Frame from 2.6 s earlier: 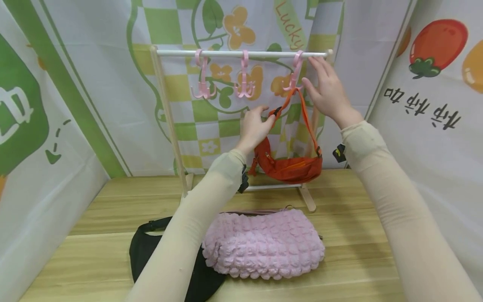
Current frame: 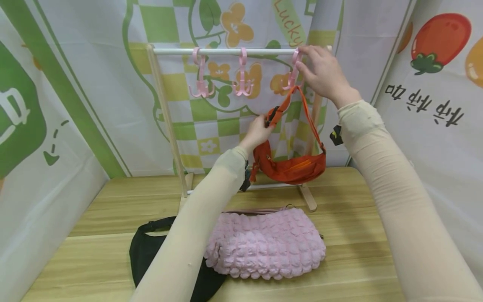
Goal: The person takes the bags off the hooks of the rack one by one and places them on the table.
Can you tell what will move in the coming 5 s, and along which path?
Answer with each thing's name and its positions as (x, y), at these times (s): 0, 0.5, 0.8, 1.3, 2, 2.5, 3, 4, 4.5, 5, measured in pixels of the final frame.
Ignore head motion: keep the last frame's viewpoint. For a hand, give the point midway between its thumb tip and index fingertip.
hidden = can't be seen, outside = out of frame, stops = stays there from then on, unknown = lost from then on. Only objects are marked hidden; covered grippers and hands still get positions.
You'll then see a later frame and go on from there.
orange waist bag: (291, 169) (290, 169) (290, 169) (290, 168) (289, 166) (288, 166) (289, 164) (290, 163) (290, 161) (291, 159)
left hand: (265, 123) (264, 123) (264, 123) (264, 122) (264, 113) (264, 109) (265, 104) (269, 98) (272, 91) (274, 86)

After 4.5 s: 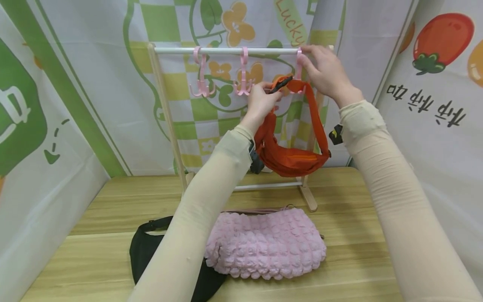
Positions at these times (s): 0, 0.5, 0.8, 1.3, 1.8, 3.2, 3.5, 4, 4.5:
orange waist bag: (291, 161) (293, 159) (292, 158) (291, 159) (292, 158) (291, 169) (289, 171) (287, 172) (284, 174)
left hand: (273, 91) (275, 85) (275, 84) (275, 86) (279, 81) (281, 92) (281, 93) stops
right hand: (292, 55) (294, 52) (294, 52) (292, 54) (294, 56) (299, 51) (302, 57) (303, 71) (301, 85)

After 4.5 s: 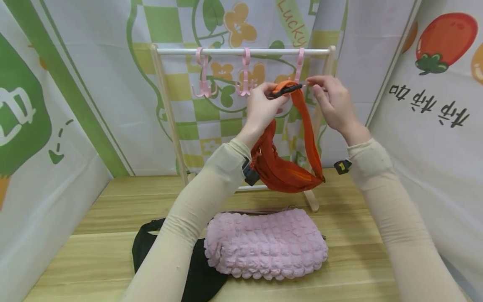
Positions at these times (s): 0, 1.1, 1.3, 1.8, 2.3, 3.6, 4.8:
orange waist bag: (285, 174) (280, 180) (279, 181) (279, 187) (278, 188) (281, 189) (284, 186)
left hand: (279, 93) (272, 99) (270, 100) (265, 105) (261, 109) (256, 117) (248, 122)
right hand: (303, 85) (290, 119) (287, 127) (289, 132) (295, 132) (308, 138) (321, 141)

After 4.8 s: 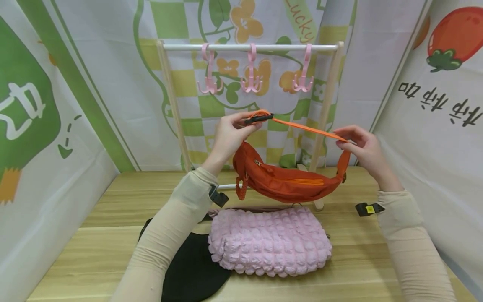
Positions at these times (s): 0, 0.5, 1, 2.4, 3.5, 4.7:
orange waist bag: (289, 184) (290, 183) (289, 182) (293, 180) (298, 185) (315, 195)
left hand: (254, 119) (251, 125) (246, 131) (237, 135) (242, 144) (255, 153)
right hand: (327, 139) (332, 140) (334, 141) (345, 141) (350, 146) (364, 157)

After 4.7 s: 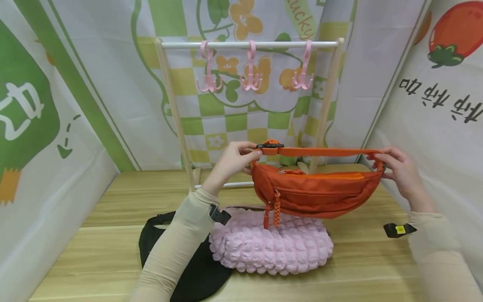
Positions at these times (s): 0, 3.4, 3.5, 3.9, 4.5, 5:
orange waist bag: (315, 193) (348, 221) (348, 222) (346, 224) (346, 225) (349, 227)
left hand: (255, 152) (288, 183) (287, 184) (286, 188) (286, 192) (289, 194)

